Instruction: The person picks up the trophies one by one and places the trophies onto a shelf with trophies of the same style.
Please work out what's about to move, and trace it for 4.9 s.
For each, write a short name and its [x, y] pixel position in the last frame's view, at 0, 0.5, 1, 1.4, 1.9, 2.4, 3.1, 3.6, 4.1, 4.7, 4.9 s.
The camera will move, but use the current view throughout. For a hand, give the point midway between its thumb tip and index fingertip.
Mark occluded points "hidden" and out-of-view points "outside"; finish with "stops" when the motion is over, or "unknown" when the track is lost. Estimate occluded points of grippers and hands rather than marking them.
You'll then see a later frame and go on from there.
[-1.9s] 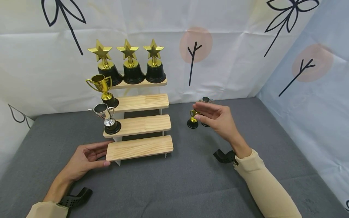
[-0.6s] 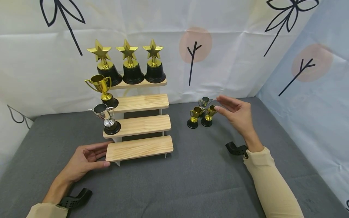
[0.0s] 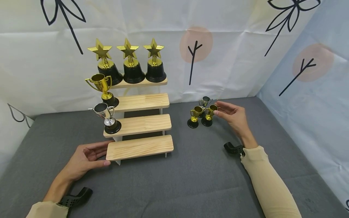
small gold cup trophy with black base: [209, 116] [209, 116] [210, 116] [209, 116] [210, 116] [211, 115] [212, 113] [211, 112] [208, 112] [206, 110] [204, 108]
right hand: [216, 108] [212, 113] [210, 114] [209, 113] [209, 113] [210, 112] [211, 111] [210, 110] [209, 111] [205, 108] [203, 106]

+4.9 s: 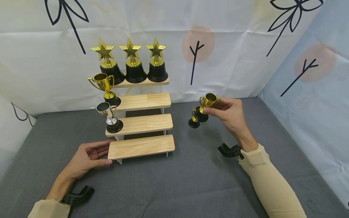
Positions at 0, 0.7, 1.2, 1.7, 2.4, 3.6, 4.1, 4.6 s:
small gold cup trophy with black base: [206, 108] [197, 100] [189, 96] [177, 92] [157, 92] [145, 90] [142, 90] [139, 90]
right hand: [205, 106] [196, 99] [187, 95] [174, 91] [153, 91] [142, 89] [138, 88] [135, 87]

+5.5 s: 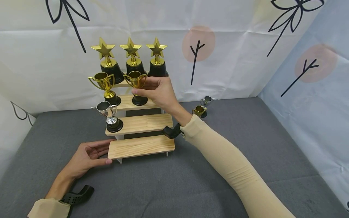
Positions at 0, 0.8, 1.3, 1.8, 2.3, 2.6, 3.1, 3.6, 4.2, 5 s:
right hand: [133, 88] [134, 89] [134, 90] [138, 89] [146, 89] [152, 90] [163, 95] [174, 101] [188, 106] [203, 103]

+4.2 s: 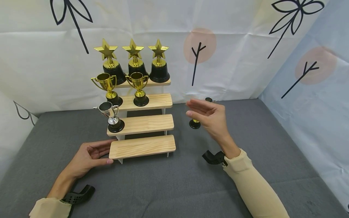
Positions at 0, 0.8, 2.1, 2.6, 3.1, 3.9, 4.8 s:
right hand: [189, 107] [203, 104] [200, 111] [196, 116] [196, 117] [196, 116] [195, 113]

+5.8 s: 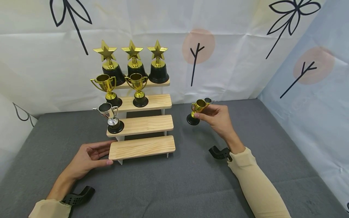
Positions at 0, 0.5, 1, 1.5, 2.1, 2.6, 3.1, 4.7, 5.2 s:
small gold cup trophy with black base: [196, 113] [196, 112] [193, 110] [190, 102] [182, 95] [174, 91] [168, 88] [163, 89] [163, 89]
right hand: [194, 112] [194, 111] [190, 108] [187, 101] [179, 93] [171, 89] [166, 87] [160, 87] [160, 88]

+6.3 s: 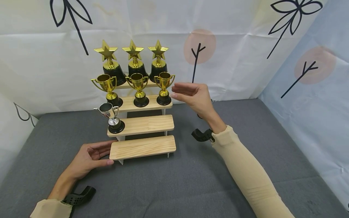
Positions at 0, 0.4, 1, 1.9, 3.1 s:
right hand: [173, 90] [183, 97] [190, 106] [201, 103] [217, 100]

